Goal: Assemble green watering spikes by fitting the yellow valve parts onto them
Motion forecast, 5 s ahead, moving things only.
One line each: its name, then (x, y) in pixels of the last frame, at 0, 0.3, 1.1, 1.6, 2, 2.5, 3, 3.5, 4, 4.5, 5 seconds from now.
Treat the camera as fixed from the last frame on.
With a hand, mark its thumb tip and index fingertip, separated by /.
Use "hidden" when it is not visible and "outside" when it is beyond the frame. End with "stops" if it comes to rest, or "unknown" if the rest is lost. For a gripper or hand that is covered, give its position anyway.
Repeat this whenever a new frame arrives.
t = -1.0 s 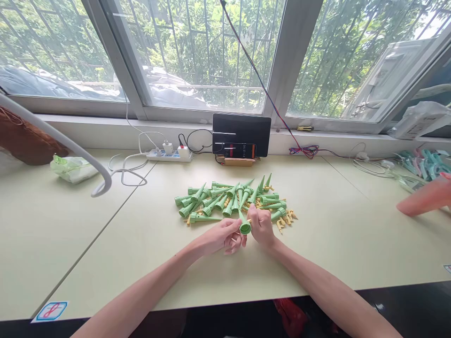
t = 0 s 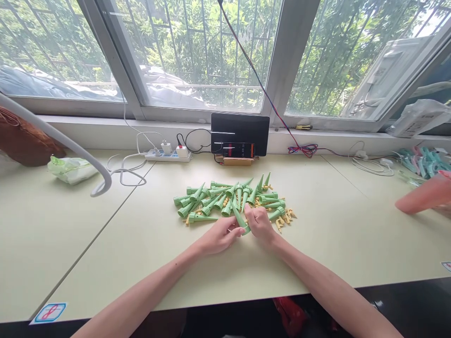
left hand: (245, 228)/(239, 236) (244, 229)/(240, 232) (242, 224)/(241, 227) (242, 223)/(242, 225) (241, 223)/(242, 229) (243, 222)/(238, 233) (242, 220)/(245, 223) (244, 222)/(228, 234) (240, 220)/(225, 233) (238, 214)/(226, 228) (237, 218)/(230, 229)
right hand: (246, 205)/(256, 223) (245, 206)/(255, 224) (245, 204)/(254, 222) (247, 203)/(254, 220) (245, 205)/(255, 220) (244, 206)/(255, 221) (243, 204)/(254, 222) (256, 195)/(256, 220) (253, 196)/(253, 221) (244, 202)/(249, 211) (245, 202)/(249, 214)

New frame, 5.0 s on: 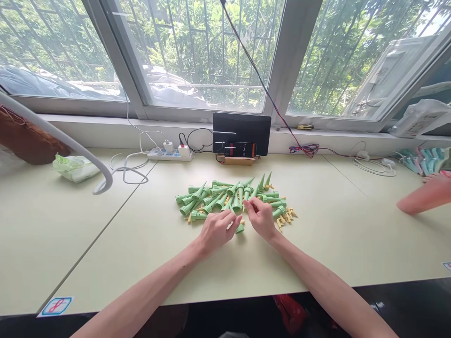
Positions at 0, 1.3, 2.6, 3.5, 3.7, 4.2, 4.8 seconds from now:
small yellow valve screw: hidden hidden (229, 199) (233, 204) (234, 205) (240, 205) (239, 206)
left hand: (238, 217)/(231, 227) (224, 206)/(225, 207) (230, 202)/(229, 206) (234, 207)/(233, 213) (235, 208)/(233, 214) (236, 210)/(238, 206) (236, 210)/(238, 208)
right hand: (246, 201)/(251, 213) (244, 201)/(249, 216) (236, 210)/(243, 223) (236, 213)/(233, 205) (237, 211)/(234, 208) (241, 206)/(241, 206) (241, 206)/(241, 206)

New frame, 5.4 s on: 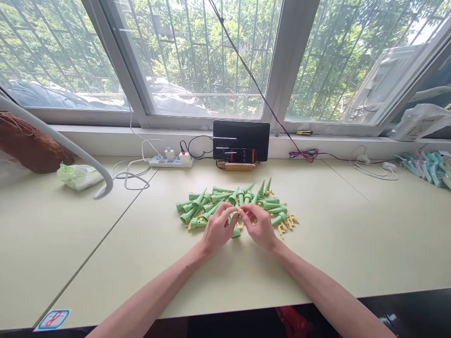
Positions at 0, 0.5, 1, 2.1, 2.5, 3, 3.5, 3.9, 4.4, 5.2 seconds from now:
green watering spike: (235, 231) (235, 231) (235, 226) (236, 228) (236, 226) (233, 216) (231, 212) stops
yellow valve body: (240, 227) (240, 227) hidden hidden hidden hidden hidden hidden hidden (238, 213)
small yellow valve screw: (240, 210) (240, 209) (241, 208) (241, 209) (242, 209) (248, 205) (248, 204) (247, 204) (245, 206) (240, 207)
left hand: (236, 215)/(239, 213) (235, 214)/(235, 212) (238, 219)/(237, 225) (241, 225)/(240, 231) (241, 222)/(241, 228) (241, 217)/(240, 207) (237, 215)/(235, 199) (236, 216)/(228, 193) stops
right hand: (241, 213)/(239, 211) (242, 212)/(239, 213) (243, 211)/(240, 213) (243, 211)/(240, 214) (243, 211)/(240, 214) (251, 206)/(249, 206) (251, 206)/(248, 205) (249, 206)/(247, 205) (247, 207)/(245, 206) (242, 211)/(239, 210)

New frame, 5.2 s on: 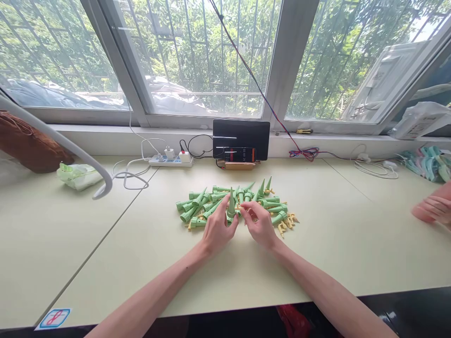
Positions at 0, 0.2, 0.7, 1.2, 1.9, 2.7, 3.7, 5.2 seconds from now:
right hand: (242, 210)/(239, 209) (241, 211)/(239, 209) (241, 210)/(240, 211) (242, 209)/(244, 219) (242, 210)/(241, 208) (241, 211)/(242, 218) (240, 212)/(239, 213) (241, 210)/(241, 212)

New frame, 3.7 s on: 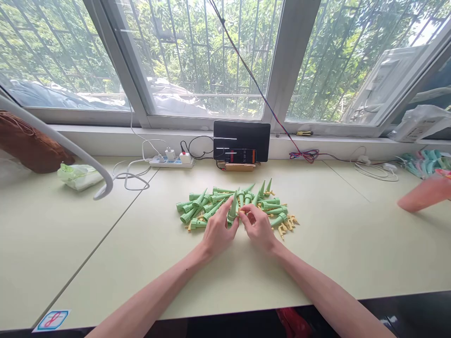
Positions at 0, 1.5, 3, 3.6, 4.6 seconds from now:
left hand: (236, 218)/(233, 197) (236, 218)/(233, 198) (237, 220)/(235, 201) (238, 216)/(235, 205) (242, 214)/(238, 216)
right hand: (241, 214)/(240, 214) (242, 212)/(241, 214) (244, 209)/(250, 223) (243, 212)/(240, 212) (241, 214)/(239, 217)

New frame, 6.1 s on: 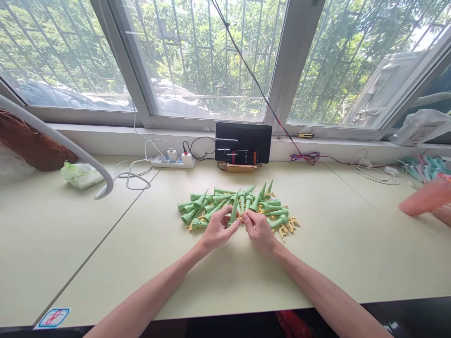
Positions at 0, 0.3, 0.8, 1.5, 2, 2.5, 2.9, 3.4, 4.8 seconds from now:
green watering spike: (234, 211) (233, 209) (230, 208) (231, 208) (232, 209) (233, 211) (234, 214) (234, 217) (243, 224)
right hand: (243, 215)/(247, 227) (242, 214)/(243, 223) (241, 216)/(239, 209) (242, 215)/(240, 209) (242, 215)/(241, 212) (243, 215)/(242, 212) (244, 215)/(243, 213) stops

